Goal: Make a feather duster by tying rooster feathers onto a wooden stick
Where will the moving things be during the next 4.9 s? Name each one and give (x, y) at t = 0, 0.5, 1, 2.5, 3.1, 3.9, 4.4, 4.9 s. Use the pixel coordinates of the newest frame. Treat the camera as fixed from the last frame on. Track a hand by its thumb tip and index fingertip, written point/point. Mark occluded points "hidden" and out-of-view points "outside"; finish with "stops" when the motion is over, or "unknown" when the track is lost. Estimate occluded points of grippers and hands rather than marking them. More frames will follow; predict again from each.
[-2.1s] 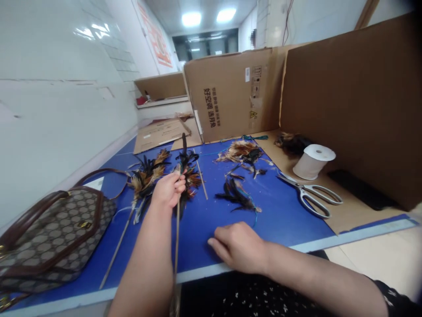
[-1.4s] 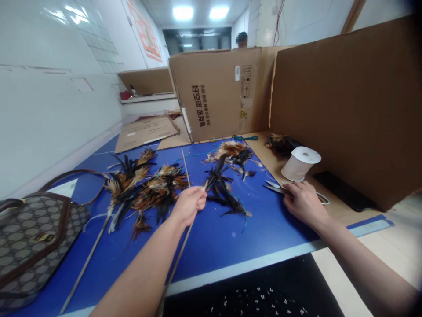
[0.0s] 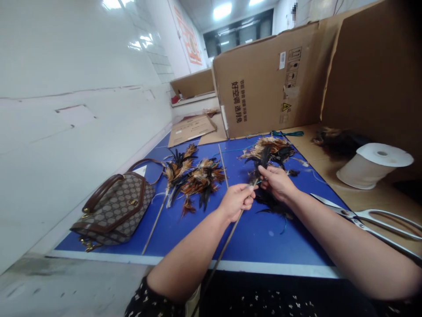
wooden stick tipped with black feathers: (237, 224) (235, 225) (230, 221) (238, 224) (226, 215) (239, 220) (235, 221) (233, 214)
black feather bunch with teal string: (272, 204) (272, 204) (272, 204) (267, 167) (240, 155) (246, 168) (238, 170) (230, 171)
dark rooster feather bunch: hidden hidden hidden hidden hidden hidden (206, 173) (216, 148)
left hand: (258, 188)/(258, 191) (259, 188)/(259, 191) (243, 178)/(243, 181) (256, 188)/(252, 194) (239, 176)/(236, 179) (254, 185)/(250, 189) (244, 178)/(241, 182) (243, 178)/(240, 182)
right hand: (257, 165)/(264, 176) (255, 168)/(261, 179) (261, 185)/(272, 189) (259, 171)/(266, 174) (253, 179)/(253, 184) (257, 168)/(260, 170) (211, 172)/(204, 172) (214, 149)/(214, 150)

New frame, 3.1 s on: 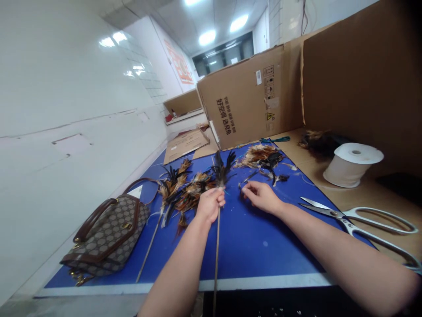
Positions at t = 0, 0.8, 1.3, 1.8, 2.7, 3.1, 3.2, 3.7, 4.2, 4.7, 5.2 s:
wooden stick tipped with black feathers: (218, 229) (232, 233) (229, 234) (227, 227) (227, 232) (227, 237) (227, 238) (228, 241) (227, 241) (223, 237) (224, 238)
black feather bunch with teal string: (226, 167) (229, 181) (221, 184) (213, 186) (222, 173) (225, 173) (228, 174) hidden hidden hidden hidden
dark rooster feather bunch: hidden hidden (199, 187) (204, 162) (224, 182) (243, 167) (252, 156) (247, 165) (246, 167) (230, 168) (234, 170)
left hand: (227, 188)/(226, 190) (243, 196)/(240, 199) (234, 189)/(232, 193) (233, 189)/(230, 194) (235, 194)/(234, 196) (236, 192)/(233, 198) (237, 193)/(234, 199) (241, 197)/(239, 201) (243, 196)/(239, 202) (232, 189)/(230, 195) (236, 190)/(232, 198)
right hand: (242, 189)/(244, 194) (244, 178)/(249, 180) (203, 186)/(197, 186) (203, 163)/(203, 164) (233, 190)/(234, 179) (239, 180)/(244, 186) (242, 176)/(249, 184) (239, 180)/(247, 189) (238, 181)/(246, 190) (229, 197)/(233, 198) (241, 187)/(236, 180)

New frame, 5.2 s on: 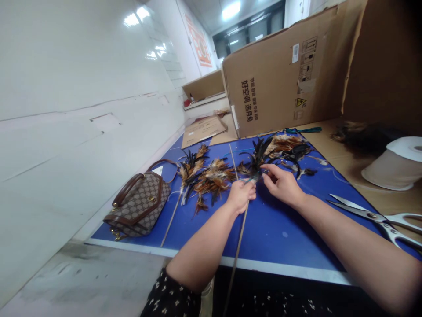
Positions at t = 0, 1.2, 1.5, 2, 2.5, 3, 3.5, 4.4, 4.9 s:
wooden stick tipped with black feathers: (243, 223) (243, 228) (246, 232) (264, 225) (247, 226) (253, 224) (254, 225) (255, 229) (251, 222)
dark rooster feather bunch: (259, 158) (272, 163) (292, 165) (310, 206) (274, 146) (267, 147) (275, 150) (281, 156) (261, 144)
left hand: (260, 178)/(254, 186) (264, 190)/(262, 193) (270, 197)/(270, 204) (289, 218)/(285, 224) (266, 177)/(262, 186) (264, 174)/(262, 182) (266, 182)/(268, 180) (273, 186)/(270, 186) (258, 172)/(256, 179)
right hand: (264, 176)/(259, 168) (266, 184)/(260, 189) (265, 185)/(266, 190) (285, 206)/(287, 206) (270, 174)/(268, 182) (265, 175)/(264, 182) (263, 185)/(257, 178) (272, 184)/(265, 185) (267, 171)/(267, 175)

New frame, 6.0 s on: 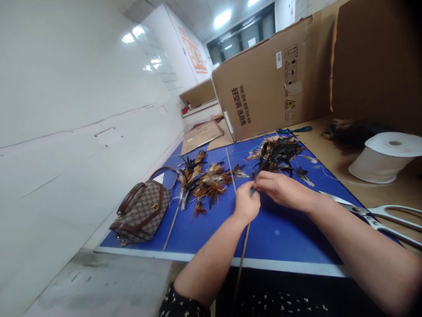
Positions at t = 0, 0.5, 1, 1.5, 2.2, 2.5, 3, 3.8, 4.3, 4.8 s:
wooden stick tipped with black feathers: (248, 230) (244, 221) (245, 222) (252, 235) (261, 239) (246, 223) (251, 226) (246, 225) (237, 222) (228, 220)
dark rooster feather bunch: (270, 158) (256, 147) (254, 148) (274, 159) (287, 163) (255, 149) (271, 153) (260, 153) (245, 153) (236, 154)
left hand: (261, 191)/(261, 186) (249, 176)/(248, 181) (249, 178)/(248, 185) (267, 194)/(270, 195) (276, 197)/(275, 207) (254, 179)/(253, 188) (265, 183)/(262, 193) (250, 182)/(249, 186) (241, 180)/(242, 183) (235, 178)/(237, 178)
right hand: (261, 188)/(254, 192) (256, 174)/(256, 175) (255, 177)/(257, 178) (266, 189)/(268, 188) (267, 181)/(269, 190) (263, 176)/(268, 186) (257, 183)/(253, 179) (255, 190)/(246, 181) (251, 194)/(241, 179) (272, 169)/(272, 173)

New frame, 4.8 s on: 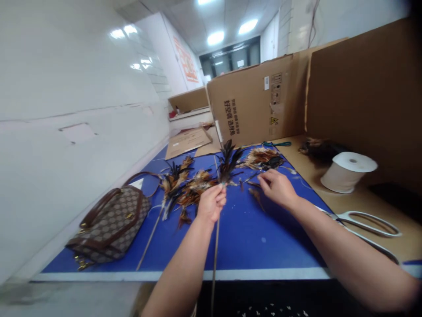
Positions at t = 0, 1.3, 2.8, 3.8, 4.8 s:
wooden stick tipped with black feathers: (218, 229) (213, 234) (219, 234) (194, 201) (198, 206)
dark rooster feather bunch: (228, 162) (228, 164) (229, 162) (234, 163) (240, 172)
left hand: (226, 185)/(227, 185) (225, 186)/(226, 191) (229, 189)/(230, 190) (220, 176)/(223, 176) (245, 193)/(245, 185)
right hand: (261, 177)/(260, 182) (261, 187)/(261, 188) (259, 189)/(262, 191) (259, 201)/(260, 203) (262, 198)/(261, 199)

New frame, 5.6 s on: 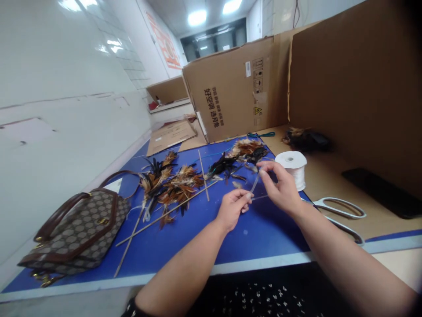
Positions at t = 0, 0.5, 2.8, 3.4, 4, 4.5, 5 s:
spool of white ribbon: (291, 170) (296, 167) (319, 162) stops
left hand: (251, 195)/(252, 196) (236, 188)/(238, 191) (249, 198)/(242, 192) (233, 186)/(235, 190) (231, 185)/(234, 185) (244, 194)/(245, 198) (234, 186)/(235, 188)
right hand: (262, 173)/(260, 171) (296, 157)/(294, 147) (244, 194)/(235, 177) (246, 180)/(245, 181) (238, 197)/(236, 200) (244, 188)/(242, 193) (242, 189)/(236, 182)

